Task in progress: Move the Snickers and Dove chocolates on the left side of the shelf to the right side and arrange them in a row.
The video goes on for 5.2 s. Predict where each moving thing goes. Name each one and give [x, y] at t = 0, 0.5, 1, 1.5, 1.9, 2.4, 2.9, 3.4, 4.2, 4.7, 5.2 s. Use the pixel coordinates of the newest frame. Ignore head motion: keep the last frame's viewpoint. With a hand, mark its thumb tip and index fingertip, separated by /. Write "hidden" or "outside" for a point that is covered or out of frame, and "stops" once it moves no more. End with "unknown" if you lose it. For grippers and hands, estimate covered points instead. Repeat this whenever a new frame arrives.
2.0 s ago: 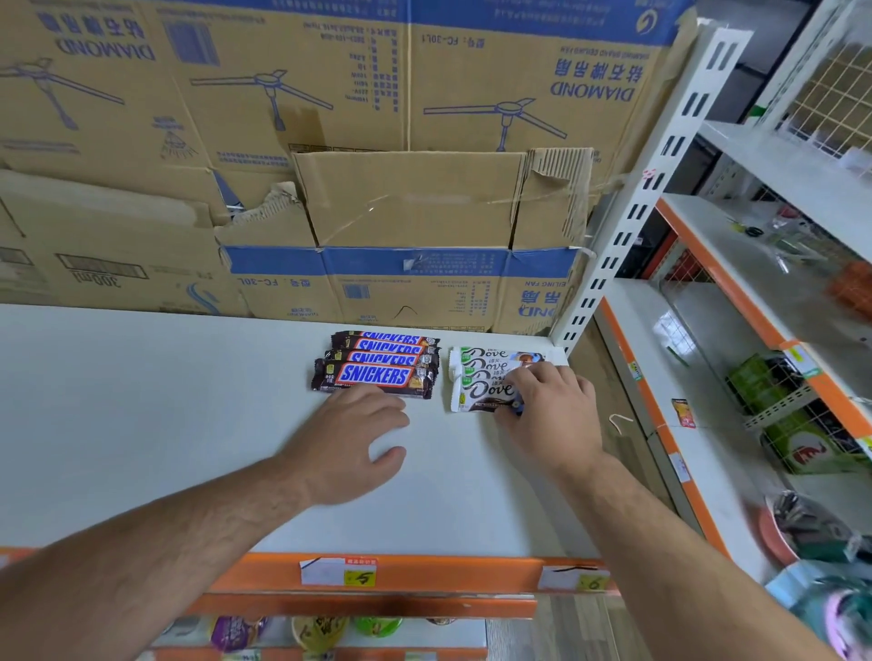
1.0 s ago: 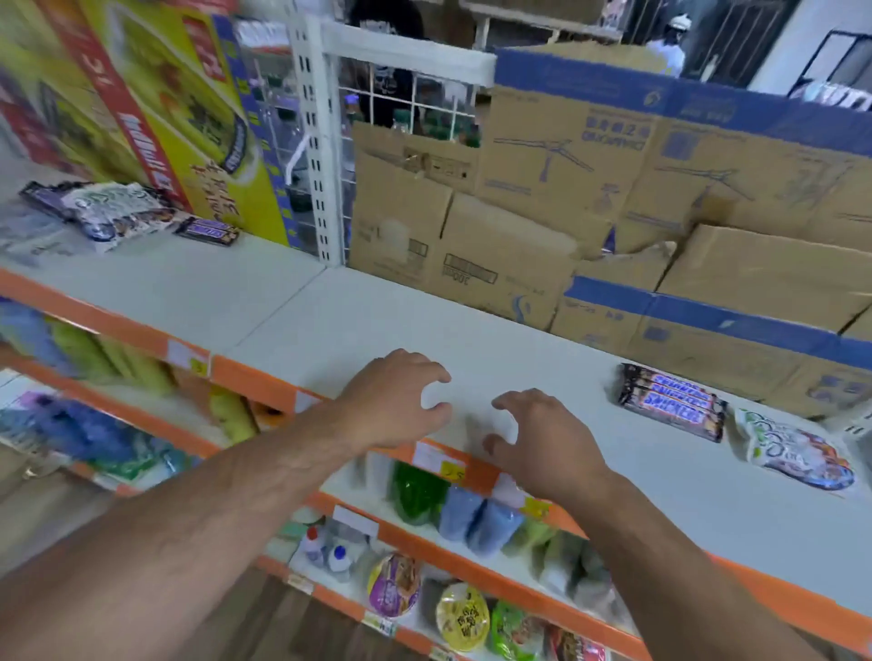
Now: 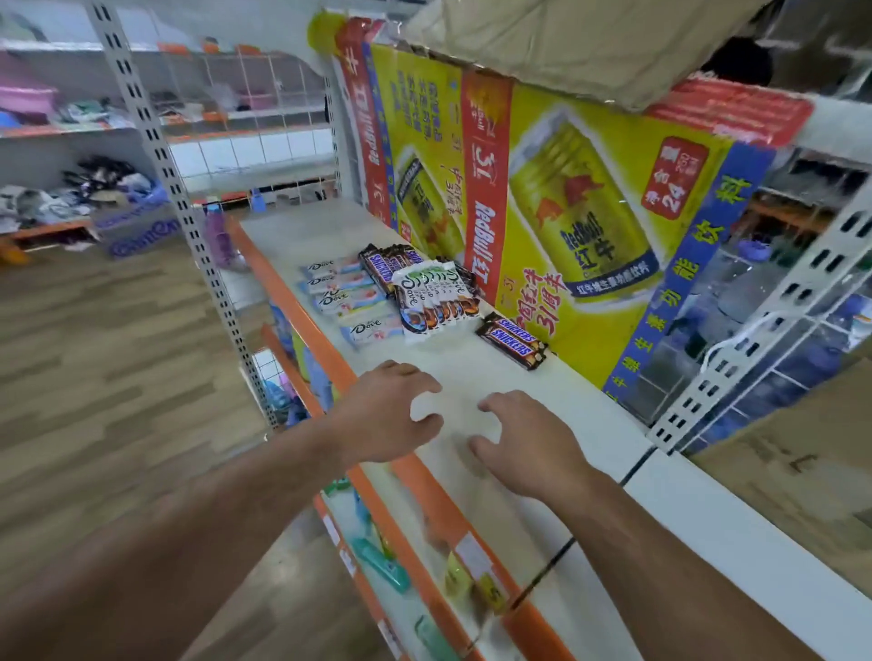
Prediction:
brown Snickers bar: hidden hidden [383, 276] [385, 261] [398, 291] [542, 508] outside outside outside outside outside
white Dove bar: hidden [425, 308] [407, 292] [401, 307] [401, 330] [540, 612] outside hidden hidden hidden hidden
left hand: [441, 413]/[441, 379] [377, 301]/[393, 294] [376, 278]/[390, 266] [378, 264]/[383, 253] [399, 293]/[411, 288] [548, 514]/[564, 511] outside unknown
right hand: [469, 435]/[477, 401] [418, 339]/[430, 332] [408, 318]/[421, 307] [410, 329]/[416, 317] [417, 355]/[415, 341] [587, 656]/[580, 646] outside unknown

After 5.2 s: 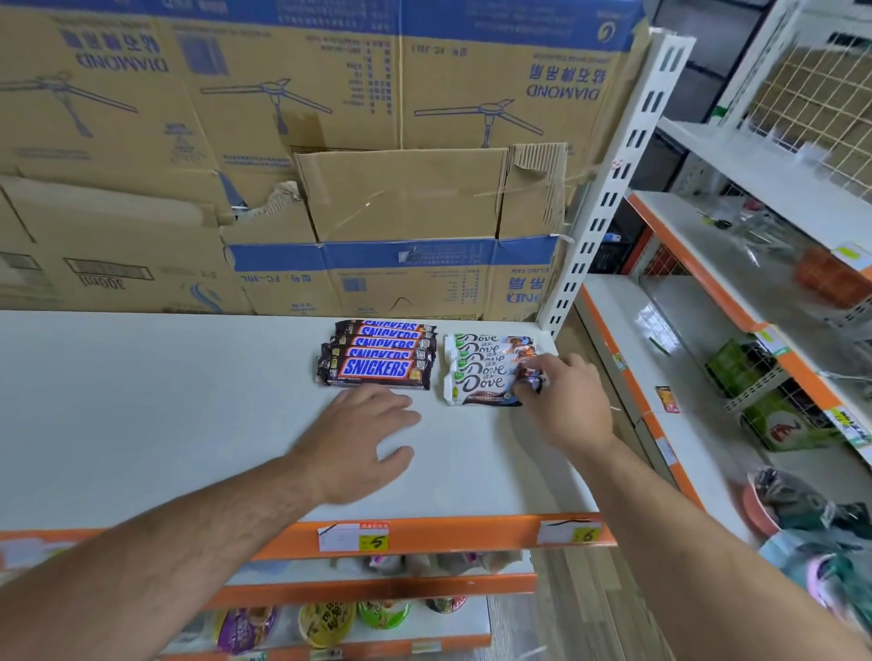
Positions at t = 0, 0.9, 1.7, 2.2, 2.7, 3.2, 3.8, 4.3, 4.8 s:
left hand: [409, 446]/[418, 412] [409, 445]/[419, 411] [274, 497]/[280, 446] outside outside outside outside outside outside
right hand: [525, 385]/[524, 371] [500, 402]/[504, 372] [320, 502]/[333, 456] [7, 654]/[20, 571] outside outside outside outside outside

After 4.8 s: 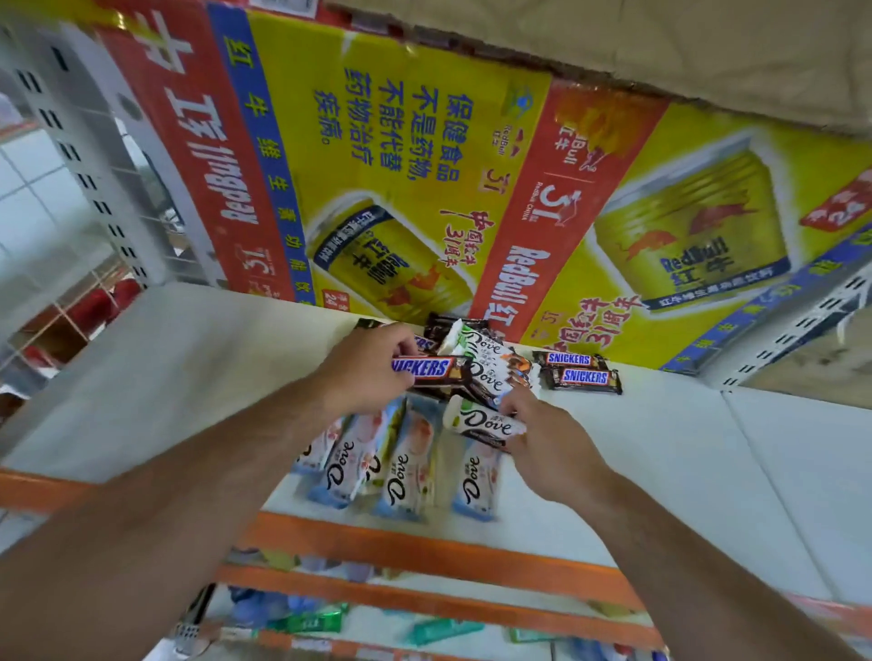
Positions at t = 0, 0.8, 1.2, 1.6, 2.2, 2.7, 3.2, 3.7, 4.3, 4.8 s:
brown Snickers bar: [420, 369] [736, 537] outside outside outside outside outside stops
white Dove bar: [490, 424] [813, 606] outside outside outside outside outside outside outside outside
left hand: [409, 377]/[412, 361] [714, 533]/[718, 518] outside outside outside outside outside outside outside outside
right hand: [512, 436]/[503, 415] [831, 625]/[829, 600] outside outside outside outside outside outside outside outside

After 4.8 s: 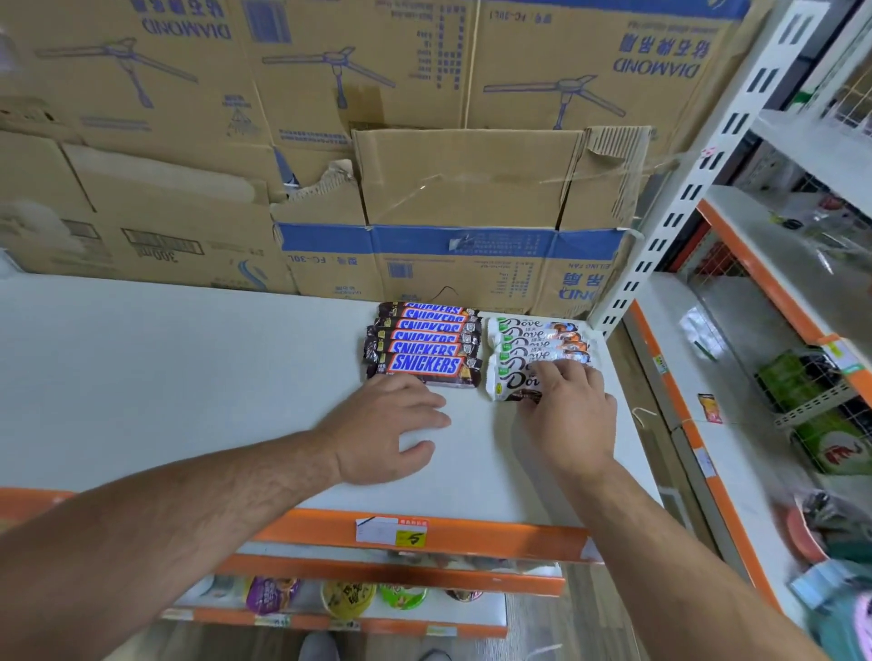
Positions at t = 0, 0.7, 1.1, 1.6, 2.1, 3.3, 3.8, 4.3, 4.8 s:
left hand: [430, 443]/[446, 422] [270, 432]/[279, 392] outside outside outside outside outside outside outside
right hand: [532, 405]/[533, 373] [324, 467]/[349, 423] outside outside outside outside outside outside outside

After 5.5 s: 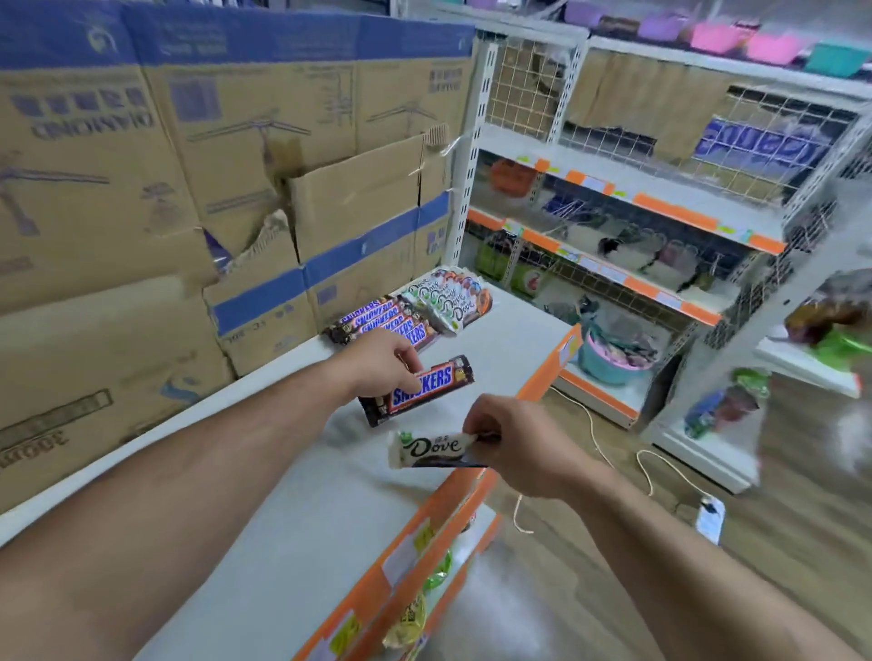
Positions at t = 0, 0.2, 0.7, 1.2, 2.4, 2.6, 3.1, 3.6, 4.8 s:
brown Snickers bar: [417, 388] [419, 366] [419, 343] [415, 347] stops
white Dove bar: [440, 448] [448, 406] [467, 360] [487, 363] [472, 313] stops
left hand: [419, 390]/[418, 379] [422, 366]/[421, 357] [418, 345]/[412, 332] [416, 349]/[406, 336] [474, 378]/[461, 358] [474, 377]/[461, 357] [472, 378]/[453, 366] [324, 583]/[273, 540] unknown
right hand: [474, 450]/[474, 440] [477, 410]/[475, 397] [486, 357]/[486, 345] [501, 355]/[501, 347] [484, 317]/[474, 309] [482, 314]/[469, 305] [496, 358]/[496, 355] [374, 551]/[340, 508] unknown

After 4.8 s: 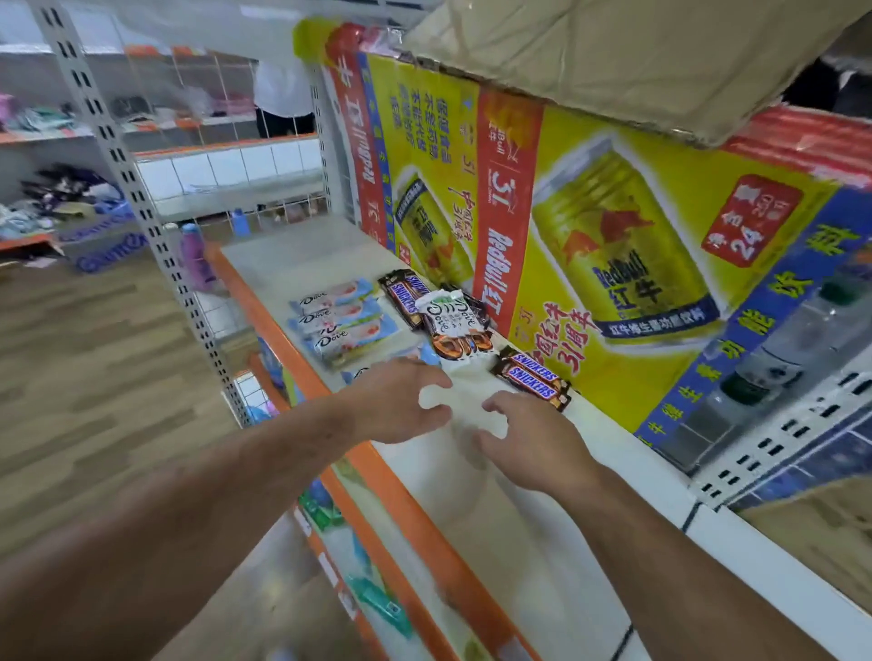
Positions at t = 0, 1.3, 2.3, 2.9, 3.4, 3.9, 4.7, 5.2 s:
brown Snickers bar: [406, 300] [396, 275] outside hidden hidden hidden hidden hidden
white Dove bar: [459, 339] [408, 316] outside hidden hidden hidden hidden hidden
left hand: [448, 409]/[450, 383] [405, 289]/[413, 282] outside outside unknown
right hand: [473, 429]/[482, 400] [436, 344]/[435, 335] outside unknown

